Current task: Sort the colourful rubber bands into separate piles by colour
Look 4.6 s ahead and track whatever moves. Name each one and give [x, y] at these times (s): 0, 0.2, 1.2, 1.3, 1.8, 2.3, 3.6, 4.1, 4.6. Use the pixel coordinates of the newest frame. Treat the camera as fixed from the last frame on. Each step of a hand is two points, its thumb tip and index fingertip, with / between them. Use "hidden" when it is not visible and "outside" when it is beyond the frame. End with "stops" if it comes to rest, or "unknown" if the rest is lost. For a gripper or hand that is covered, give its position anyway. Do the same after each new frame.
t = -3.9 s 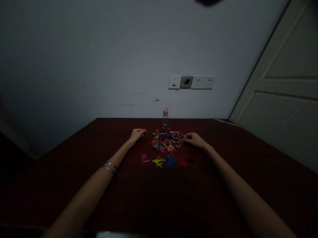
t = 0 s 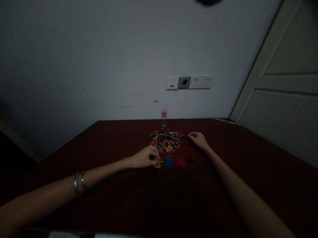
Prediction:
coral red rubber band: hidden hidden hidden hidden hidden [174, 149] [179, 156] stops
left hand: [159, 163]/[160, 164] [157, 152]/[159, 153] [132, 130]/[134, 129] [131, 130]/[133, 128] [132, 131]/[135, 129] [134, 131]/[137, 130] [150, 136]/[149, 134] [152, 136]/[152, 135] [150, 134]/[151, 135]
right hand: [190, 136]/[188, 137] [190, 136]/[188, 137] [189, 137]/[187, 137] [189, 136]/[187, 136] [176, 148]/[173, 146] [177, 152]/[173, 149] [195, 146]/[192, 147] stops

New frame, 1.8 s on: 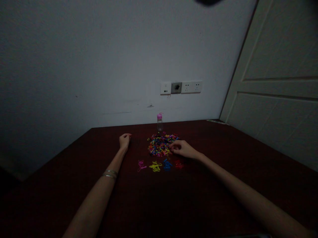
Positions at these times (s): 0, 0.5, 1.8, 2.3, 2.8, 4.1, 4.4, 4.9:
coral red rubber band: hidden [171, 152] [177, 158] stops
yellow rubber band: hidden hidden hidden [150, 140] [148, 140] [153, 176] stops
left hand: [128, 136]/[131, 135] [131, 137]/[134, 136] [147, 140]/[146, 139] [149, 140]/[149, 140] [147, 138]/[148, 140] [148, 137]/[149, 139] [144, 134]/[145, 135] [146, 135]/[147, 137]
right hand: [173, 151]/[170, 150] [174, 155]/[170, 152] [191, 148]/[188, 148] [191, 148]/[188, 147] [191, 148]/[188, 147] [190, 146]/[188, 146] [188, 144]/[185, 141] [183, 141]/[182, 139]

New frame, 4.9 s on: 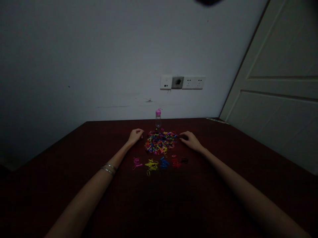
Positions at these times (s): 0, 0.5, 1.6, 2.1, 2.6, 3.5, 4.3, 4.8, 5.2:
black rubber band: hidden [180, 134] [184, 135] [183, 155] hidden hidden hidden hidden hidden
black rubber band: hidden hidden hidden hidden hidden hidden [147, 136] [175, 145] [188, 160]
left hand: [143, 131]/[145, 133] [142, 132]/[144, 133] [142, 133]/[144, 133] [141, 134]/[144, 133] [146, 136]/[146, 135] [147, 137]/[147, 137] [148, 136]/[147, 137] [174, 145]/[174, 146] [186, 162]/[185, 161]
right hand: [181, 139]/[180, 136] [182, 137]/[179, 133] [186, 138]/[183, 135] [189, 156]/[184, 154] [185, 139]/[183, 139] stops

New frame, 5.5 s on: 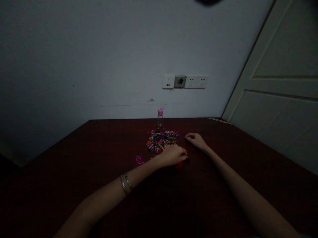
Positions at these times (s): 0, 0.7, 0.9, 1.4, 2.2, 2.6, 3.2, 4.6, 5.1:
red rubber band: hidden hidden hidden [178, 140] [176, 147] [176, 151] hidden hidden hidden
small rubber band: hidden hidden hidden hidden hidden hidden [160, 140] [159, 155] hidden
left hand: [186, 157]/[186, 157] [140, 127]/[141, 130] [134, 127]/[137, 129] [137, 128]/[139, 131] [138, 130]/[140, 133] [139, 130]/[140, 133] [158, 141]/[161, 140] [155, 156]/[159, 158] [145, 135]/[145, 136]
right hand: [187, 138]/[185, 138] [183, 141]/[181, 139] [179, 143]/[178, 140] [180, 142]/[178, 142] [178, 146]/[177, 148] [178, 150]/[176, 151] [186, 139]/[184, 139] stops

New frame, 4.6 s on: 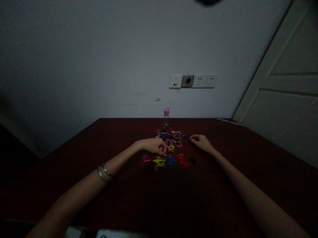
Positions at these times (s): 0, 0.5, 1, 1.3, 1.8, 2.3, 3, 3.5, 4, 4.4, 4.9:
yellow rubber band: hidden hidden hidden [171, 146] [170, 147] [163, 154] hidden hidden hidden hidden hidden
yellow rubber band: hidden hidden hidden hidden hidden hidden hidden hidden [153, 141] [151, 140] [155, 150]
left hand: [161, 154]/[164, 157] [151, 134]/[151, 135] [141, 129]/[142, 130] [140, 129]/[141, 130] [139, 129]/[140, 130] [139, 129]/[140, 130] [146, 135]/[146, 136] [151, 142]/[152, 143] [151, 143]/[152, 143] [147, 140]/[149, 140] [150, 148]/[153, 150]
right hand: [192, 140]/[189, 140] [191, 140]/[189, 140] [189, 139]/[186, 139] [177, 146]/[173, 144] [176, 148]/[171, 149] [167, 152]/[162, 151] [185, 138]/[181, 135] [192, 138]/[191, 134] [191, 138]/[190, 135] stops

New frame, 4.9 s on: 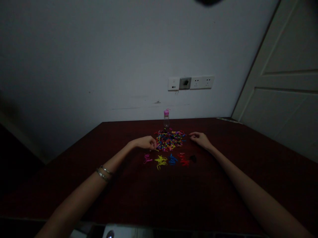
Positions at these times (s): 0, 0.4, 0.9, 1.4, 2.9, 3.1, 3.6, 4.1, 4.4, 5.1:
yellow rubber band: hidden hidden hidden hidden [178, 142] [167, 151] hidden hidden hidden hidden
left hand: [152, 149]/[155, 150] [161, 147]/[161, 149] [144, 129]/[144, 135] [143, 129]/[144, 134] [143, 130]/[144, 135] [143, 130]/[144, 135] [142, 130]/[143, 134] [153, 138]/[152, 139] [153, 142]/[154, 142] [152, 143]/[153, 143]
right hand: [192, 138]/[190, 136] [191, 138]/[189, 137] [190, 139]/[187, 140] [182, 147]/[183, 147] [179, 143]/[180, 144] [169, 151]/[170, 152] [172, 144]/[172, 146] [189, 137]/[188, 139] stops

